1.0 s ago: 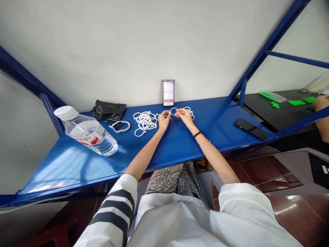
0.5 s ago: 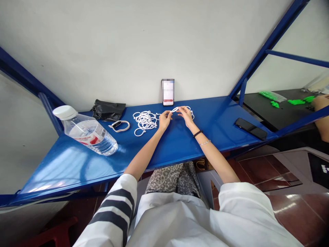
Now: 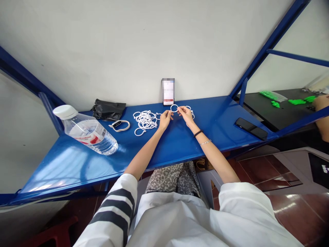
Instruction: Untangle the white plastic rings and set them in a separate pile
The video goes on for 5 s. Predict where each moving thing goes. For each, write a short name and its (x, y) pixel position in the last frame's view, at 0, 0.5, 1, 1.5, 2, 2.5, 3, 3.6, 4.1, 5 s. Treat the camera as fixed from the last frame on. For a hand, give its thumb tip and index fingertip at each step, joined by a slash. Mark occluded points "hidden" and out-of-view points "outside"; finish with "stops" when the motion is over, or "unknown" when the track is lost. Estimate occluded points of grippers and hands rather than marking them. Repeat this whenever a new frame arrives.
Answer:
white plastic ring: (174, 108) (174, 108) (175, 108) (191, 112) hidden hidden hidden hidden hidden hidden
white plastic ring: (159, 116) (159, 116) (159, 116) (168, 115) (179, 113) (177, 113) (175, 114) stops
left hand: (171, 110)/(173, 113) (169, 108)/(171, 114) (171, 110)/(173, 113) (165, 116)/(168, 113) (174, 120)/(182, 115) (179, 117)/(180, 113) (177, 117)/(174, 110) (178, 116)/(176, 110) stops
right hand: (178, 107)/(177, 109) (176, 108)/(176, 112) (178, 107)/(178, 111) (193, 107)/(193, 108) (183, 108)/(181, 107) (178, 109)/(176, 109) stops

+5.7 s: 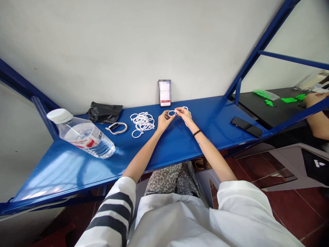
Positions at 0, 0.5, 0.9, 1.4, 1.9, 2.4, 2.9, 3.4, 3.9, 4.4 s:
left hand: (175, 115)/(171, 112) (175, 117)/(172, 111) (170, 111)/(171, 116) (169, 111)/(171, 117) (167, 111)/(169, 116) (168, 110)/(170, 116) (172, 112)/(171, 115) (176, 116)/(171, 113) stops

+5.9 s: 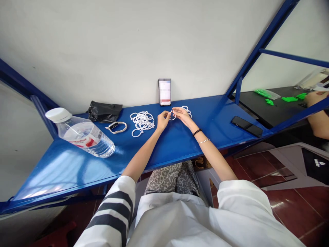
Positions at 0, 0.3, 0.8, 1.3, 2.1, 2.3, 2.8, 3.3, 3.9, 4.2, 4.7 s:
right hand: (173, 112)/(172, 109) (172, 113)/(171, 112) (173, 111)/(172, 110) (173, 111)/(174, 115) (173, 114)/(176, 116) (173, 114)/(176, 116) (173, 115)/(177, 115) (172, 112)/(175, 114) (172, 111)/(172, 111) (173, 111)/(172, 106) (172, 112)/(172, 107)

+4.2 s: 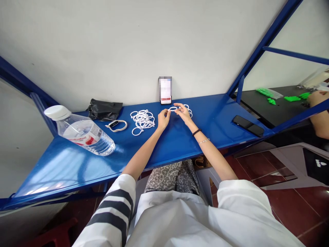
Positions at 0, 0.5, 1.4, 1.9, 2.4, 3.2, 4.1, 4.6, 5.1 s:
right hand: (174, 109)/(173, 105) (172, 111)/(172, 106) (171, 114)/(172, 107) stops

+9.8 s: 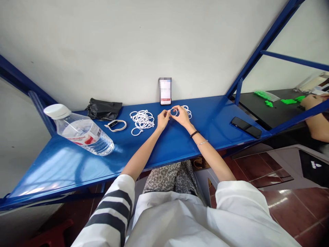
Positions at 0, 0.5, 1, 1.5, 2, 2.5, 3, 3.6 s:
left hand: (171, 110)/(170, 115) (169, 109)/(169, 115) (171, 110)/(171, 114) (171, 111)/(170, 110) (169, 110)/(169, 112) (169, 109)/(168, 115) (166, 107)/(168, 116) (165, 107)/(168, 117)
right hand: (171, 114)/(172, 110) (170, 114)/(170, 107) (171, 114)/(171, 107) (171, 114)/(171, 107) (171, 115)/(170, 106) (171, 112)/(170, 108) (173, 108)/(172, 113) (171, 111)/(173, 120)

